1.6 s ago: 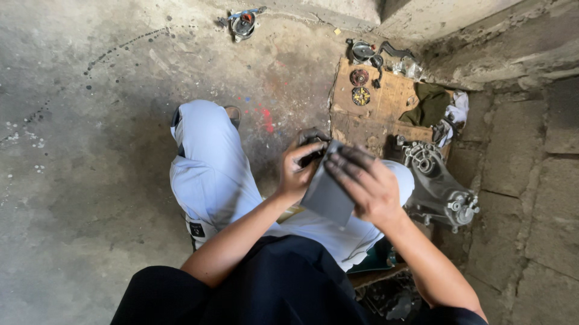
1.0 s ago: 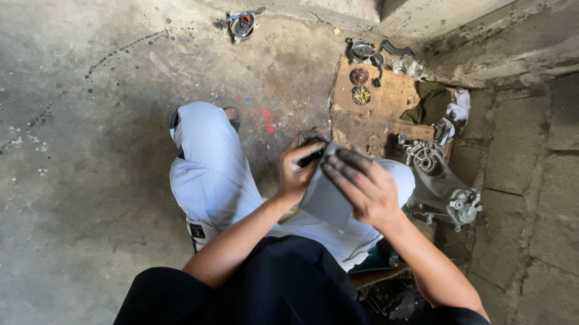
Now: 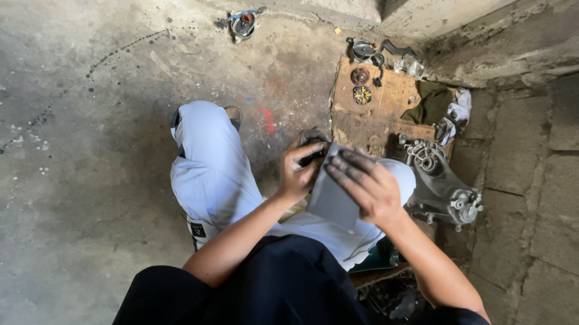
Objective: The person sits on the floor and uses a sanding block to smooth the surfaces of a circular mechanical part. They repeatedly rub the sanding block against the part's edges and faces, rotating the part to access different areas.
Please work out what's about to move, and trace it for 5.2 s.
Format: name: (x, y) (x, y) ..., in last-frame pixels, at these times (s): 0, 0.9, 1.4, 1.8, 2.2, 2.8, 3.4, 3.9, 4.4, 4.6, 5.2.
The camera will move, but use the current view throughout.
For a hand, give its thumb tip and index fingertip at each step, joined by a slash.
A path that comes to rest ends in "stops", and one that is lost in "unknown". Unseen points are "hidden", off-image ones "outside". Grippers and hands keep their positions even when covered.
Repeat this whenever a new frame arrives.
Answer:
gray sandpaper sheet: (340, 188) (342, 183) (338, 187) (341, 187) (343, 181) (349, 181) (346, 187) (357, 175) (352, 178) (353, 179) (355, 184)
round black brush holder plate with brass slots: (318, 159) (318, 161) (316, 159) (317, 160) (318, 160) (324, 164) (322, 163) (326, 167) (325, 165) (326, 166) (328, 169)
left hand: (322, 159)/(327, 146) (323, 160)/(327, 147) (321, 159)/(328, 146) (323, 160)/(328, 147) (323, 160)/(328, 146) (325, 160)/(332, 149) (326, 159)/(333, 147) (328, 162)/(333, 148) (325, 163)/(333, 150) stops
right hand: (341, 185)/(332, 161) (343, 180)/(337, 157) (337, 179)/(330, 162) (336, 180)/(331, 161) (340, 176)/(333, 157) (349, 181)/(337, 163) (342, 185)/(333, 168) (353, 182)/(343, 163) (357, 209)/(339, 165) (360, 216)/(339, 167) (358, 215)/(339, 172)

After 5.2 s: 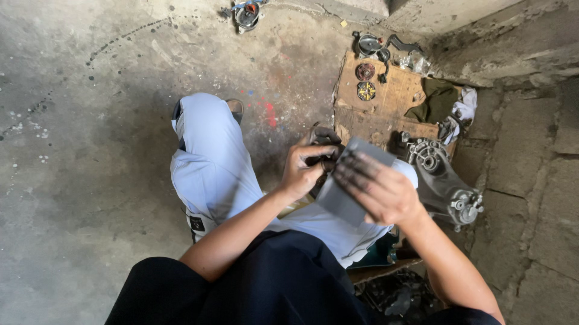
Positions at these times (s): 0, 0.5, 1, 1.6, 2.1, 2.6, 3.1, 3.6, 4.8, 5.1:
gray sandpaper sheet: (355, 182) (365, 176) (357, 184) (358, 184) (365, 181) (423, 157) (360, 183) (365, 174) (369, 173) (380, 162)
round black brush holder plate with brass slots: (328, 166) (331, 169) (330, 168) (331, 168) (333, 174) (337, 178) (332, 172) (332, 171) (335, 172) (336, 177)
left hand: (330, 164)/(338, 150) (336, 166)/(339, 157) (336, 167)/(341, 154) (334, 166)/(340, 155) (339, 169)/(341, 158) (340, 172)/(340, 160) (334, 170)/(339, 158) (325, 165)/(338, 156) (338, 166)/(341, 156) (340, 169)/(340, 154)
right hand: (357, 214)/(339, 169) (363, 204)/(347, 165) (361, 213)/(343, 171) (357, 197)/(345, 168) (362, 192)/(350, 166) (406, 155)/(411, 140) (355, 185)/(345, 169) (358, 218)/(345, 169) (363, 191)/(345, 169) (357, 184)/(349, 163)

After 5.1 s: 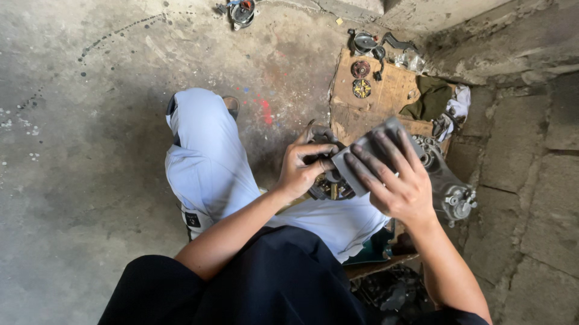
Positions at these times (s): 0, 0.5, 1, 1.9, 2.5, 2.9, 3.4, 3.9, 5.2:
gray sandpaper sheet: (376, 157) (418, 143) (397, 155) (383, 175) (351, 184) (335, 179) (334, 172) (330, 162) (325, 154)
round black brush holder plate with brass slots: (333, 172) (335, 173) (332, 167) (326, 171) (322, 166) (312, 160) (308, 158) (308, 154) (303, 149)
left hand: (336, 164)/(337, 149) (338, 161)/(339, 149) (335, 162)/(336, 151) (324, 164)/(326, 156) (326, 164)/(325, 151) (311, 159)/(320, 149) (306, 160)/(316, 147) (308, 156)/(313, 142) (302, 150)/(308, 138)
right hand: (354, 180)/(345, 159) (419, 145)/(407, 124) (398, 157)/(385, 139) (386, 172)/(384, 157) (353, 194)/(353, 172) (339, 189)/(334, 165) (336, 181)/(332, 156) (333, 170)/(333, 153) (329, 164)/(325, 146)

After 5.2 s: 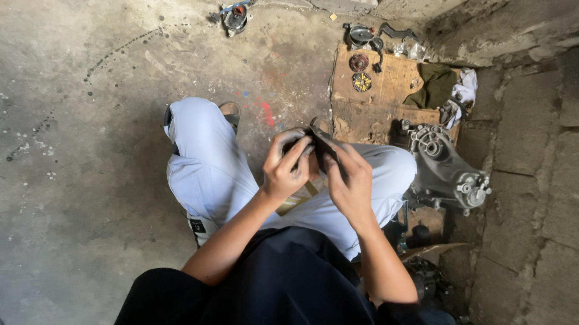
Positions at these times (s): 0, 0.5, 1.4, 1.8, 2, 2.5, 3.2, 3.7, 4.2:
gray sandpaper sheet: (325, 151) (322, 158) (340, 132) (322, 135) (322, 135) (319, 138) (323, 138) (323, 143) (326, 145)
round black brush holder plate with brass slots: (303, 148) (298, 145) (299, 160) (292, 149) (293, 149) (295, 147) stops
left hand: (302, 149)/(307, 136) (300, 141)/(302, 131) (294, 139)/(294, 129) (290, 135)/(288, 122) (289, 131)/(287, 121) (285, 132)/(286, 122) (288, 136)/(287, 126) (291, 141)/(291, 133) (293, 139)/(292, 131)
right hand: (330, 160)/(324, 143) (326, 159)/(323, 144) (337, 133)/(336, 114) (314, 142)/(321, 126) (305, 149)/(310, 133) (307, 155)/(306, 134) (309, 156)/(311, 138) (298, 155)/(312, 145) (304, 158)/(310, 140)

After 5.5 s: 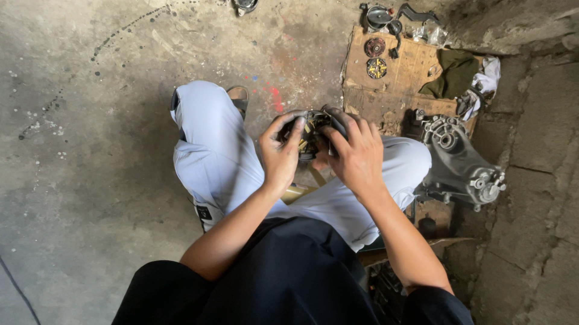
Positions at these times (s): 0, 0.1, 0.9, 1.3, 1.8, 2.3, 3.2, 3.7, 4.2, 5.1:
gray sandpaper sheet: (336, 129) (337, 129) (334, 129) (337, 129) (336, 123) (337, 122) (336, 120) (335, 120) (333, 121) (342, 159)
round black brush holder plate with brass slots: (308, 135) (307, 136) (308, 136) (310, 138) (313, 152) (320, 157) (318, 154) (318, 153) (317, 153) (312, 145)
left hand: (302, 121)/(303, 114) (300, 122)/(302, 116) (298, 124)/(299, 116) (301, 122)/(304, 115) (314, 128)/(318, 123) (318, 132)/(321, 127) (313, 129)/(316, 123) (314, 128)/(318, 122) (311, 127)/(315, 122) (291, 149)/(285, 136)
right hand: (322, 145)/(325, 128) (317, 141)/(323, 129) (311, 141)/(317, 130) (313, 139)/(323, 126) (329, 147)/(328, 134) (336, 151)/(332, 137) (331, 143)/(331, 129) (334, 146)/(329, 133) (327, 142)/(326, 129) (318, 162)/(332, 159)

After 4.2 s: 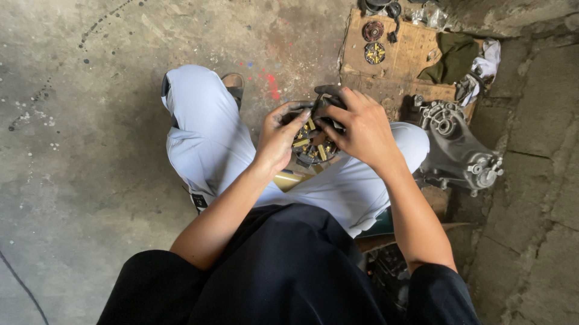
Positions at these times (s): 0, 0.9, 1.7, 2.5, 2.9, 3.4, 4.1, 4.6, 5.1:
gray sandpaper sheet: (329, 106) (339, 144) (339, 135) (338, 137) (369, 156) (359, 158) (341, 157) (334, 176) (330, 180)
round black brush holder plate with brass slots: (313, 139) (308, 130) (313, 129) (309, 129) (307, 131) (316, 147) (310, 154) (302, 138) (305, 152)
left hand: (307, 112)/(311, 108) (286, 135)/(280, 121) (293, 139)/(287, 127) (284, 137)/(281, 126) (276, 120)/(276, 107) (293, 133)/(294, 122) (298, 141)/(300, 132) (290, 118)/(294, 108) (308, 140)/(310, 116)
right hand: (324, 127)/(322, 114) (314, 147)/(328, 144) (318, 141)/(328, 139) (318, 139)/(329, 139) (349, 153)/(354, 142) (327, 170)/(337, 160) (315, 173)/(316, 161) (332, 140)/(323, 138) (325, 153)/(319, 152)

